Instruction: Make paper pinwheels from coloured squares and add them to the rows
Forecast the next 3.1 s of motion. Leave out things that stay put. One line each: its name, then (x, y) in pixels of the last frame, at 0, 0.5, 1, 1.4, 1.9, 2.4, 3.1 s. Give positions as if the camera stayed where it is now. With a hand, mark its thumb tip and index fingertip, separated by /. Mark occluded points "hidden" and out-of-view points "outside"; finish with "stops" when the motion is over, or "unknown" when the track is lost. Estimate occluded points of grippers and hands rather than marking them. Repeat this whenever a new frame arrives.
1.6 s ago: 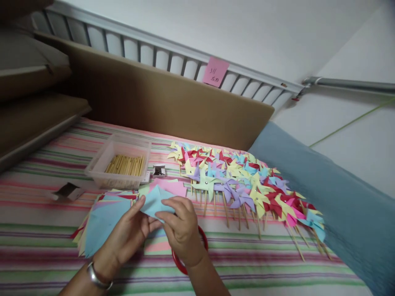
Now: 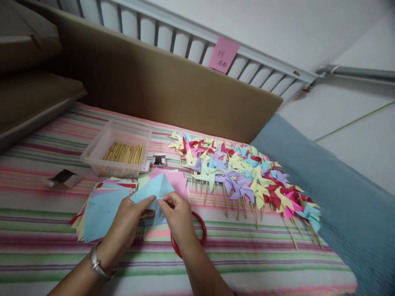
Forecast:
light blue paper square: (157, 196) (157, 202) (160, 204) (154, 200) (141, 193) (151, 201) (153, 202)
left hand: (158, 196)/(157, 194) (157, 201)/(154, 193) (162, 203)/(162, 196) (156, 200)/(156, 199) (141, 194)/(143, 191) (154, 206)/(155, 207) (157, 208)/(157, 210)
right hand: (160, 199)/(162, 204) (170, 195)/(176, 183) (162, 204)/(164, 190) (163, 198)/(167, 185) (160, 210)/(151, 208) (155, 210)/(155, 212) (158, 210)/(157, 211)

